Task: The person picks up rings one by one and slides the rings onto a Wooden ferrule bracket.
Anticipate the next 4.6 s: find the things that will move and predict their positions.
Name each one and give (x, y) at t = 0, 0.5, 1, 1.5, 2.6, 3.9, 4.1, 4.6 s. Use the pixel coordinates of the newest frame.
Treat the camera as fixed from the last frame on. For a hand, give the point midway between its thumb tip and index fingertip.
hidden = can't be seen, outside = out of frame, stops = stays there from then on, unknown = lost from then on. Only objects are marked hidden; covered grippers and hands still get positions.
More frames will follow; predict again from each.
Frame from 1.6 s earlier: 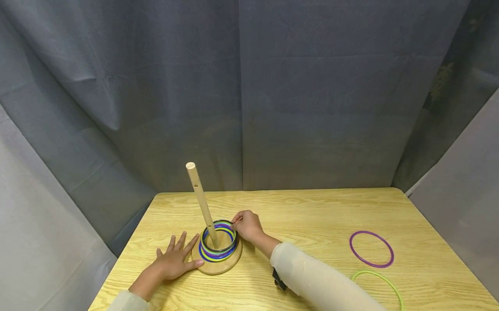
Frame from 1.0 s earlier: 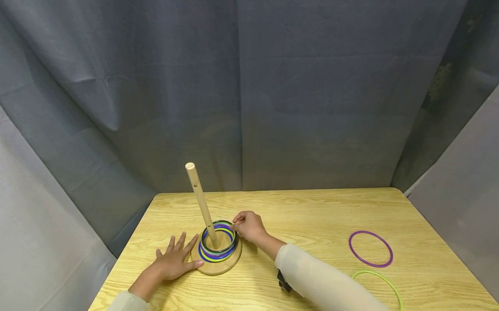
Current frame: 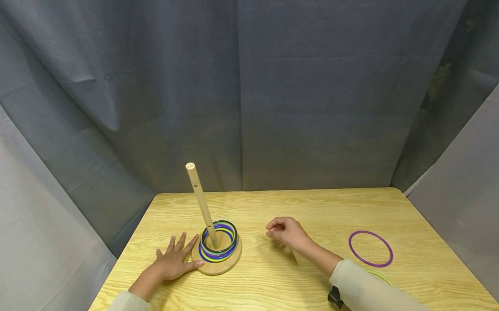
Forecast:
lime green plastic ring: (377, 292) (377, 292) (377, 292) (377, 292) (371, 291) (300, 241) (288, 234) (263, 210)
right hand: (274, 229) (309, 243) (349, 255) (374, 265) (375, 267) (311, 223) (300, 215) (276, 193)

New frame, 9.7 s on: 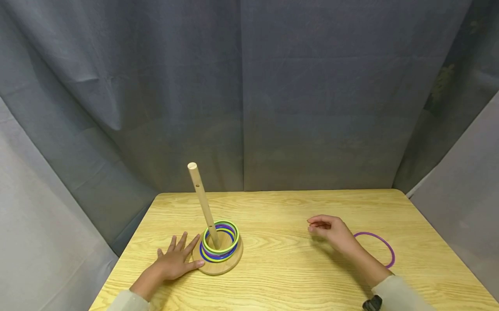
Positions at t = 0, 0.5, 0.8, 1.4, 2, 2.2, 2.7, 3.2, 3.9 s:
purple plastic ring: (373, 251) (373, 251) (373, 251) (373, 251) (372, 250) (371, 249) (364, 245) (347, 237) hidden
right hand: (313, 223) (348, 224) (365, 224) (369, 230) (370, 231) (370, 231) (370, 229) (357, 224) unknown

